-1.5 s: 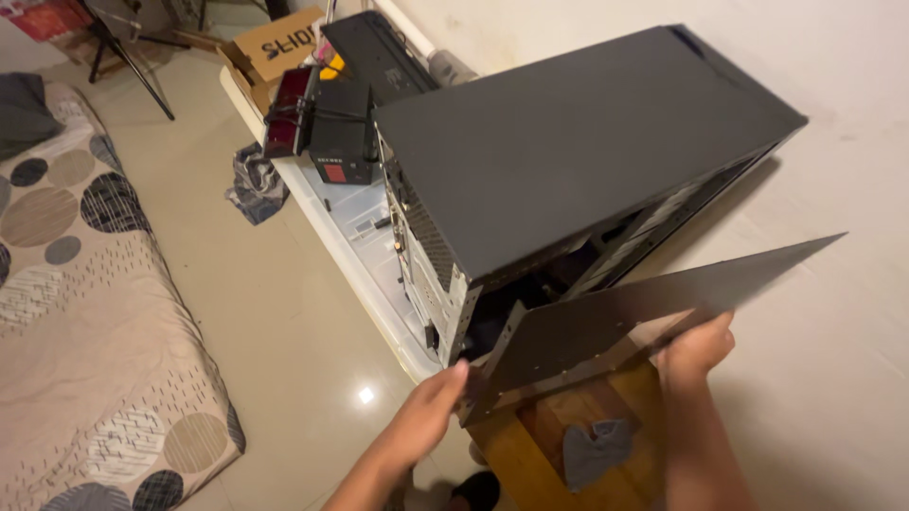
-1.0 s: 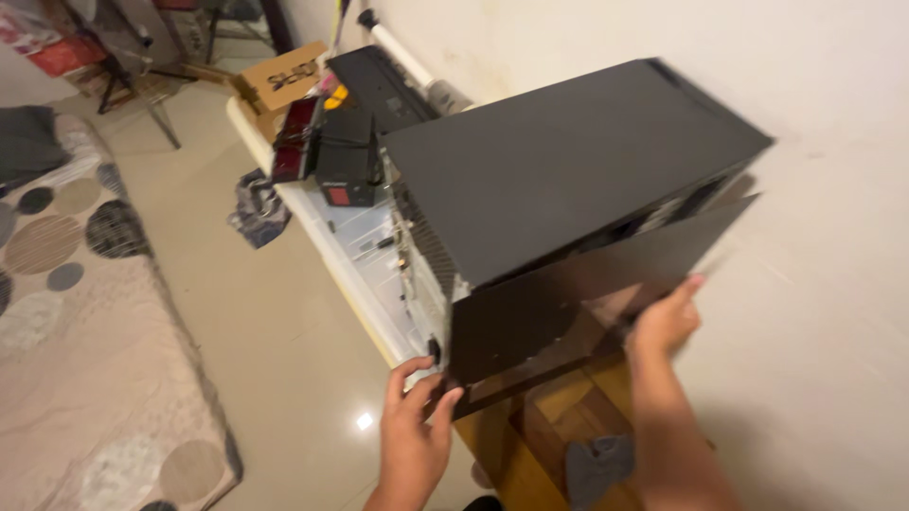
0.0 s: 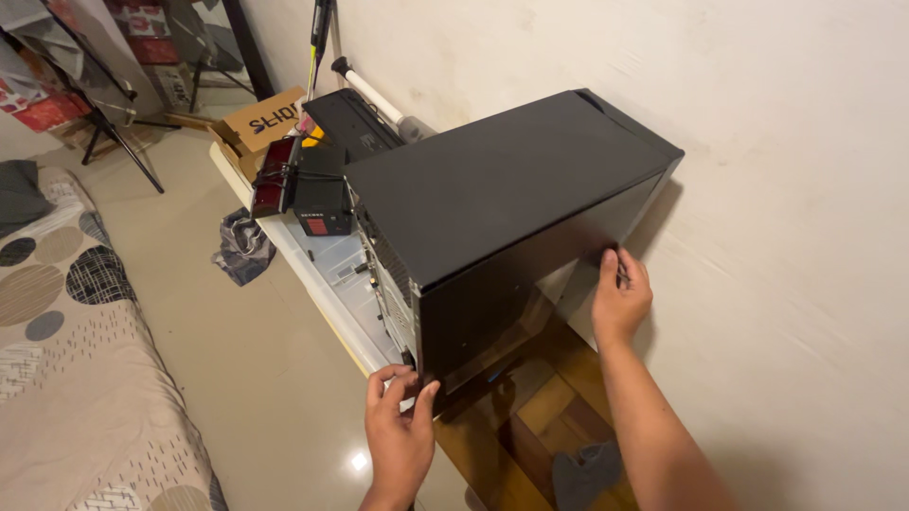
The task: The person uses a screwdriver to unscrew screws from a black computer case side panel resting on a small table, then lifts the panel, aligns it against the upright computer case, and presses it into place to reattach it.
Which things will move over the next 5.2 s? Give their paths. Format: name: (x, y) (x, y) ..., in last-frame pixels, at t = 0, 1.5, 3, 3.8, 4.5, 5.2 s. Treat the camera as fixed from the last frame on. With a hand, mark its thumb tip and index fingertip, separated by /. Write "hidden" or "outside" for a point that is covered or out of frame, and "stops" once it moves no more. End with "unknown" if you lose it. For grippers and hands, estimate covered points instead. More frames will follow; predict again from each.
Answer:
black computer case side panel: (537, 290) (541, 280) (534, 283) (537, 281) (589, 245) (580, 279)
left hand: (432, 385)/(423, 376) (438, 377)/(425, 369) (434, 372)/(425, 366) (432, 371)/(428, 371) (436, 366)/(429, 360) (447, 369)/(417, 339)
right hand: (610, 254)/(617, 250) (613, 230)/(622, 215) (663, 169)/(644, 163) (651, 180)/(647, 165) (467, 307)/(484, 216) (434, 308)/(453, 239)

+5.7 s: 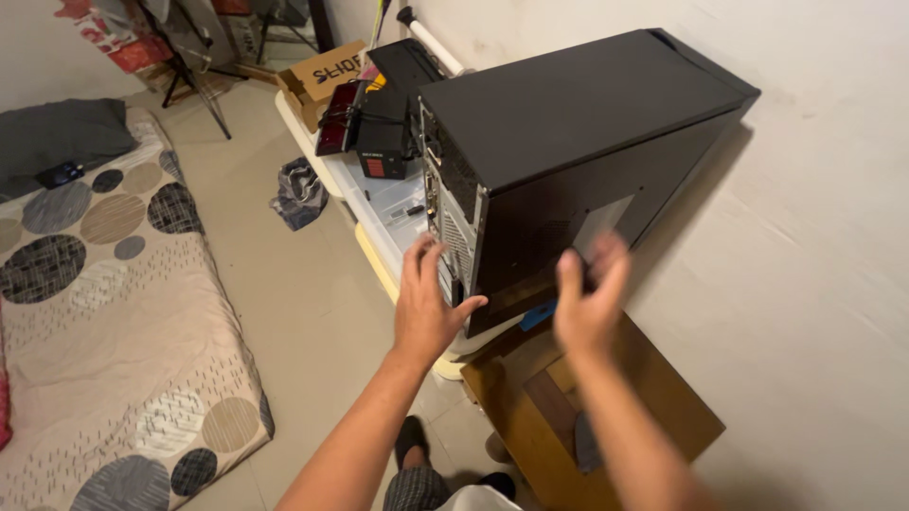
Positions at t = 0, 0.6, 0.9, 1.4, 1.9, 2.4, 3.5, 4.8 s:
black computer case side panel: (585, 220) (592, 236) (581, 239) (582, 242) (582, 240) (583, 239) (583, 238) (589, 232)
left hand: (484, 302)/(442, 242) (485, 269)/(466, 132) (488, 258)/(516, 145) (501, 246)/(518, 146) (502, 247)/(517, 146) (509, 244)/(517, 148) (505, 244)/(516, 149) (497, 240)/(512, 154)
right hand: (562, 254)/(601, 232) (467, 334)/(533, 307) (466, 333)/(528, 311) (472, 333)/(532, 312) (478, 328)/(536, 311) (478, 328)/(534, 308) (472, 335)/(540, 304) (605, 248)/(584, 248)

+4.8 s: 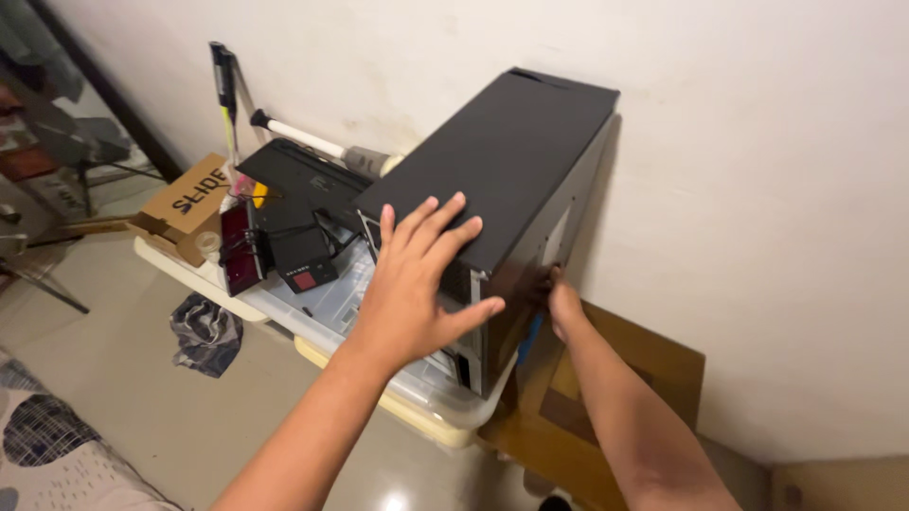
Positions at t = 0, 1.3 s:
right hand: (553, 256)/(533, 263) (589, 124)/(596, 112)

